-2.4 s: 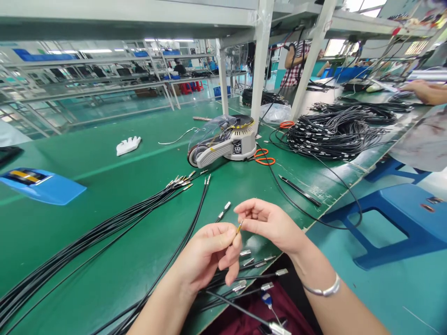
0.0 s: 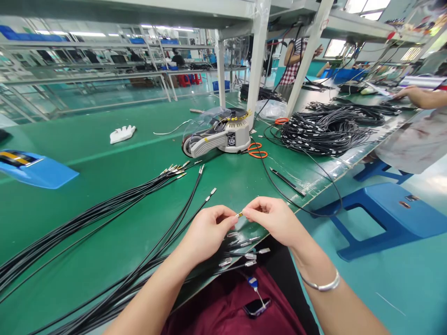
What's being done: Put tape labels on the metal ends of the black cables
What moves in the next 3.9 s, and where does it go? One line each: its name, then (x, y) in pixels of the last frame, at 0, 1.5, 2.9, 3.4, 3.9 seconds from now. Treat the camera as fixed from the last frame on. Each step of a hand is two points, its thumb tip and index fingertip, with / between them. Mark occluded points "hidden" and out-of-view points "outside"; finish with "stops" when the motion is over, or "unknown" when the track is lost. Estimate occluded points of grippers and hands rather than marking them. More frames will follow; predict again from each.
left hand: (239, 218)/(238, 225) (237, 218)/(234, 232) (222, 200)/(221, 205) unknown
right hand: (244, 212)/(245, 216) (243, 215)/(242, 220) (223, 195)/(222, 200) (240, 115)/(237, 126) (236, 111)/(235, 115)

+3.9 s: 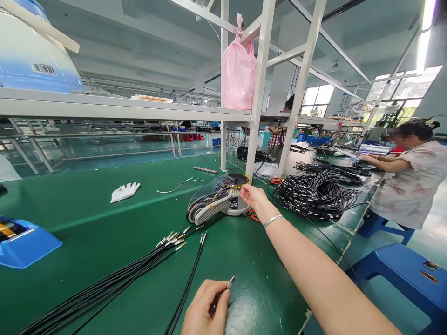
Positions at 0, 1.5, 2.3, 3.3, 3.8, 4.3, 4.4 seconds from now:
black cable with metal end: (227, 288) (239, 289) (239, 287) (237, 288) (238, 287) (242, 301) (241, 303)
yellow tape label: (242, 188) (239, 289) (239, 288) (237, 284) (238, 284) (243, 296) (243, 299)
left hand: (230, 289)/(233, 290) (232, 304)/(245, 302) (235, 303)/(243, 292) (238, 294)/(239, 302) (238, 292)/(240, 303) (243, 301)/(243, 328) (242, 305)/(240, 333)
right hand: (243, 179)/(241, 181) (240, 291)/(243, 300) (239, 289)/(242, 300) (239, 288)/(239, 292) (240, 288)/(238, 291) (245, 301)/(246, 304) (246, 303)/(246, 305)

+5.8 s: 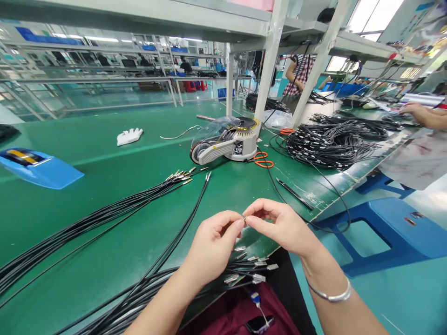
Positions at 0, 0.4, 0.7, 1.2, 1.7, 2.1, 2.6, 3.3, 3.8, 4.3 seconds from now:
black cable with metal end: (244, 220) (242, 224) (250, 223) (253, 223) (231, 233) (236, 228) (209, 248) (239, 234) stops
black cable with metal end: hidden hidden hidden hidden hidden hidden hidden (205, 173) (216, 188) (215, 184)
yellow tape label: (244, 218) (249, 220) (252, 221) hidden hidden hidden hidden hidden hidden hidden
left hand: (245, 223)/(246, 235) (245, 225)/(244, 230) (253, 224)/(250, 237) (256, 224)/(256, 236) (214, 234)/(215, 234) (233, 239)/(236, 234) (182, 203)/(183, 201) (212, 173)/(211, 175) (223, 189)/(222, 189) (218, 186)/(219, 185)
right hand: (248, 220)/(247, 221) (254, 216)/(256, 221) (257, 218)/(258, 223) (258, 221)/(258, 225) (253, 213)/(253, 216) (253, 212)/(249, 207) (259, 221)/(257, 219) (270, 192)/(265, 196) (247, 132)/(245, 137) (242, 130)/(241, 133)

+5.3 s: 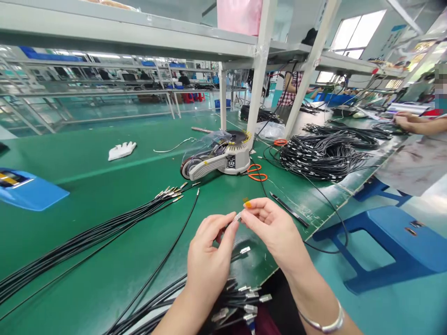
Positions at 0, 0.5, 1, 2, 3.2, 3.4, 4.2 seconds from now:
yellow tape label: (247, 205) (255, 201) (248, 226) (243, 223) (239, 220) stops
left hand: (238, 226)/(241, 218) (241, 224)/(243, 222) (240, 232)/(243, 224) (232, 235)/(244, 229) (233, 232)/(238, 219) (234, 228)/(238, 223) (237, 227)/(238, 236)
right hand: (242, 215)/(246, 208) (253, 213)/(255, 206) (247, 232)/(247, 237) (241, 229)/(243, 237) (240, 227)/(241, 234) (241, 225)/(240, 231) (241, 224)/(238, 230)

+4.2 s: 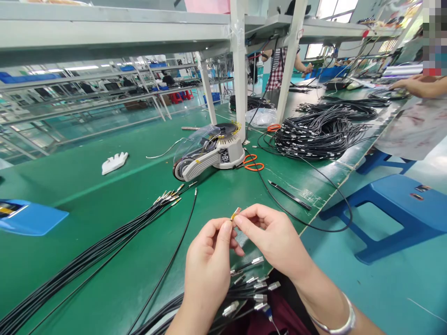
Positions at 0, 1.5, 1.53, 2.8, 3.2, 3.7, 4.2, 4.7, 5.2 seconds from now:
black cable with metal end: (233, 219) (231, 228) (232, 228) (231, 240) (236, 244) (262, 234) (265, 244) (274, 239) (281, 238)
yellow tape label: (233, 217) (230, 225) (231, 224) (231, 242) (235, 245) (265, 234) (280, 240) (289, 238) (291, 240)
left hand: (233, 223)/(236, 232) (228, 230)/(226, 258) (229, 230)/(226, 259) (229, 248)/(223, 267) (234, 255)/(226, 275) (265, 242)/(267, 234) (252, 244)/(258, 238) (275, 256)/(275, 261) (292, 244)/(290, 248)
right hand: (236, 220)/(235, 226) (245, 230)/(241, 221) (243, 231)/(240, 221) (240, 253)/(232, 236) (238, 238)/(232, 239) (270, 230)/(271, 234) (284, 235)/(285, 239) (295, 234)/(294, 238) (297, 238)/(296, 242)

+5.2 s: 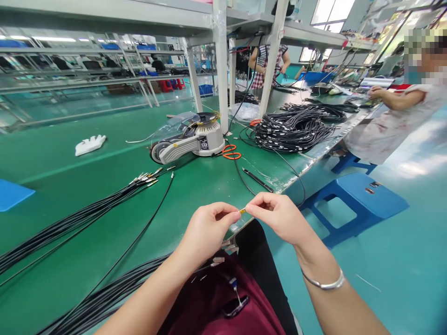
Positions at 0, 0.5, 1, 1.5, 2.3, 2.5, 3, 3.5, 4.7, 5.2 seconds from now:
black cable with metal end: (240, 213) (242, 213) (239, 214) (241, 214) (241, 212) (241, 213) (237, 216) (227, 243) (227, 243) hidden
black cable with metal end: (140, 237) (140, 237) (140, 237) (140, 237) (140, 237) (140, 237) (140, 237) (161, 172) (196, 193) hidden
left hand: (242, 213)/(242, 218) (242, 212)/(243, 216) (238, 216)/(239, 222) (239, 216)/(243, 222) (241, 216)/(242, 222) (243, 217)/(243, 227) (238, 218)/(241, 230) (169, 177)/(169, 178) (196, 192)/(203, 197) unknown
right hand: (247, 208)/(248, 213) (248, 209)/(250, 215) (248, 210)/(250, 216) (249, 210)/(250, 217) (248, 209)/(247, 213) (246, 211)/(245, 213) (243, 215)/(244, 220) (258, 227)/(262, 240) (194, 183)/(196, 190) (210, 121)/(208, 128)

